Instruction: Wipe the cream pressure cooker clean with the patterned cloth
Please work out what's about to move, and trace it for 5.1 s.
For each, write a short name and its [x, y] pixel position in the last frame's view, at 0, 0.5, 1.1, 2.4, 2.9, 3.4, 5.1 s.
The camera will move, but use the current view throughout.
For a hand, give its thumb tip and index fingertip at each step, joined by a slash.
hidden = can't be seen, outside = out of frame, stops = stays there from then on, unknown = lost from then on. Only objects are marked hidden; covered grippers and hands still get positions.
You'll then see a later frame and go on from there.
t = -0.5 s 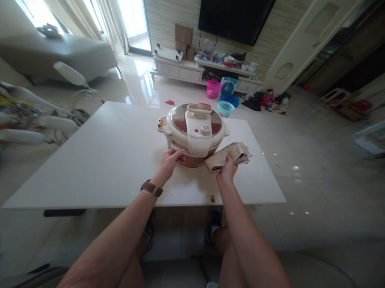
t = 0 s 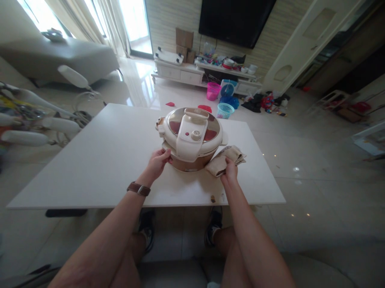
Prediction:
cream pressure cooker: [192, 138] [185, 141] [185, 141] [204, 132] [205, 133] [205, 133] [206, 136]
beige patterned cloth: [226, 160] [222, 157] [220, 157] [214, 162] [204, 181] [170, 161] hidden
left hand: [174, 149]/[170, 156] [154, 154]/[153, 154] [172, 158]/[163, 157] [185, 151]/[181, 150] [198, 164]/[204, 169] [158, 154]/[158, 150] unknown
right hand: [225, 158]/[227, 156] [223, 150]/[222, 148] [217, 148]/[220, 146] [216, 152]/[221, 152] unknown

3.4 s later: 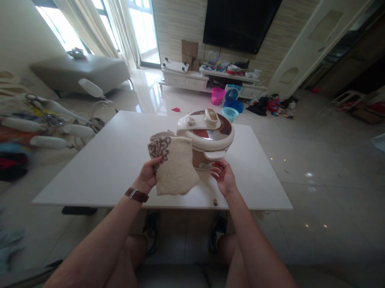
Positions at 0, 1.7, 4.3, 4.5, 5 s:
beige patterned cloth: [173, 163] hidden [176, 154] [187, 165] [190, 171]
right hand: [221, 158]/[216, 163] [208, 158]/[207, 167] [228, 160]/[222, 163] [228, 161]/[223, 163] [233, 160]/[228, 163]

